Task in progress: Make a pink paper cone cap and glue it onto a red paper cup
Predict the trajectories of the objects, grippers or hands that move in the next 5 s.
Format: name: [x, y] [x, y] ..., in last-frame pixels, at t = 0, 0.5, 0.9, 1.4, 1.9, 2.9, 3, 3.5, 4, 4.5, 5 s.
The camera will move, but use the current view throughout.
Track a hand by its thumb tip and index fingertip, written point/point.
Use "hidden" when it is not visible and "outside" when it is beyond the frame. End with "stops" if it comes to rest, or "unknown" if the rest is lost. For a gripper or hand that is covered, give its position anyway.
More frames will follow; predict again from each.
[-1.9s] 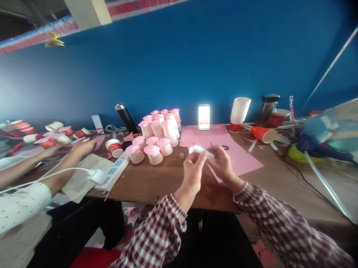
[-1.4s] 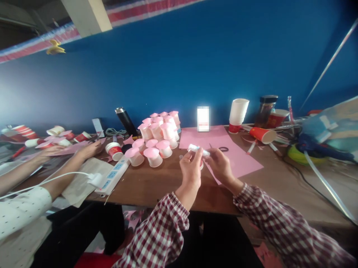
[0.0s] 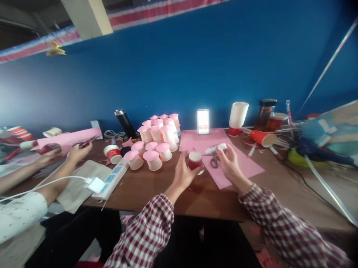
white glue tube: [215, 149] [211, 152] [210, 153] [210, 153] [211, 153] [209, 156] stops
right hand: [217, 147]/[217, 149] [211, 153]/[211, 150] [209, 154]/[209, 152] [209, 154]/[210, 152] [210, 153]/[211, 152] [207, 157]/[210, 155] stops

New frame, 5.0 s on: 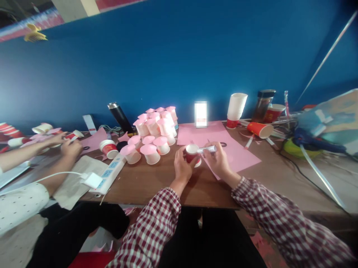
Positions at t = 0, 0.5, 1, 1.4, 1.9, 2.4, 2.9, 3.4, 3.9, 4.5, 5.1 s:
white glue tube: [208, 150] [209, 148] [209, 146] [208, 146] [209, 146] [209, 147] [221, 143] [259, 147] [264, 148] stops
pink paper cone cap: hidden hidden hidden hidden hidden hidden hidden hidden [229, 165] [216, 166] [193, 147]
left hand: [198, 157]/[188, 147] [198, 157]/[188, 147] [197, 157]/[188, 147] [197, 157]/[187, 147] [198, 157]/[188, 147] [198, 156]/[188, 147] [197, 157]/[188, 146] [195, 158]/[186, 145] [208, 172]/[205, 158] [212, 165]/[208, 160] [190, 144]/[188, 145]
right hand: [205, 150]/[207, 148] [207, 147]/[209, 148] [208, 142]/[210, 146] [207, 144]/[209, 146] [208, 145]/[210, 145] [207, 147]/[209, 146] [220, 147]/[222, 144] [256, 150]/[257, 143] [234, 168]/[227, 161] [222, 168]/[218, 158] [198, 143]/[196, 141]

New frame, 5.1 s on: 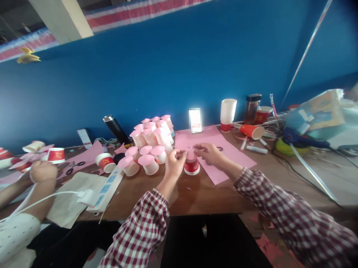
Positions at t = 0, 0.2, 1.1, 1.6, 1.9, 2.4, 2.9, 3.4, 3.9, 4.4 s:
left hand: [187, 151]/[185, 152] [187, 153]/[185, 154] [186, 155]/[187, 156] [189, 157]/[189, 158] [189, 157]/[189, 158] [188, 156]/[188, 159] [188, 156]/[188, 158] stops
right hand: [194, 150]/[193, 148] [194, 152]/[191, 150] [194, 155]/[192, 152] [194, 155]/[190, 156] stops

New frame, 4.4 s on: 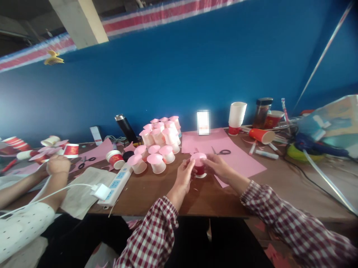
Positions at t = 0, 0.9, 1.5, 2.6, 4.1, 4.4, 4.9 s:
red paper cup: [200, 168] [200, 168] [200, 168] hidden [186, 130] stops
pink paper cone cap: [199, 158] [197, 158] [198, 158] hidden [186, 125] stops
left hand: [195, 159]/[196, 161] [194, 159]/[194, 161] [187, 160]/[184, 157] [187, 167]/[185, 162] [193, 170]/[191, 163] stops
right hand: [201, 158]/[199, 158] [203, 157]/[200, 157] [207, 163]/[206, 154] unknown

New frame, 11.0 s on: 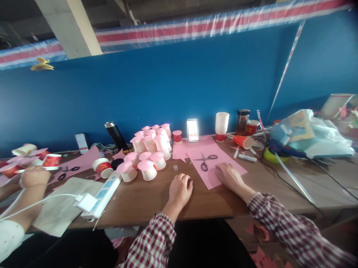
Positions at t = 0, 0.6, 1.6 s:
left hand: [190, 181]/[191, 182] [190, 181]/[191, 181] [203, 174]/[202, 173]

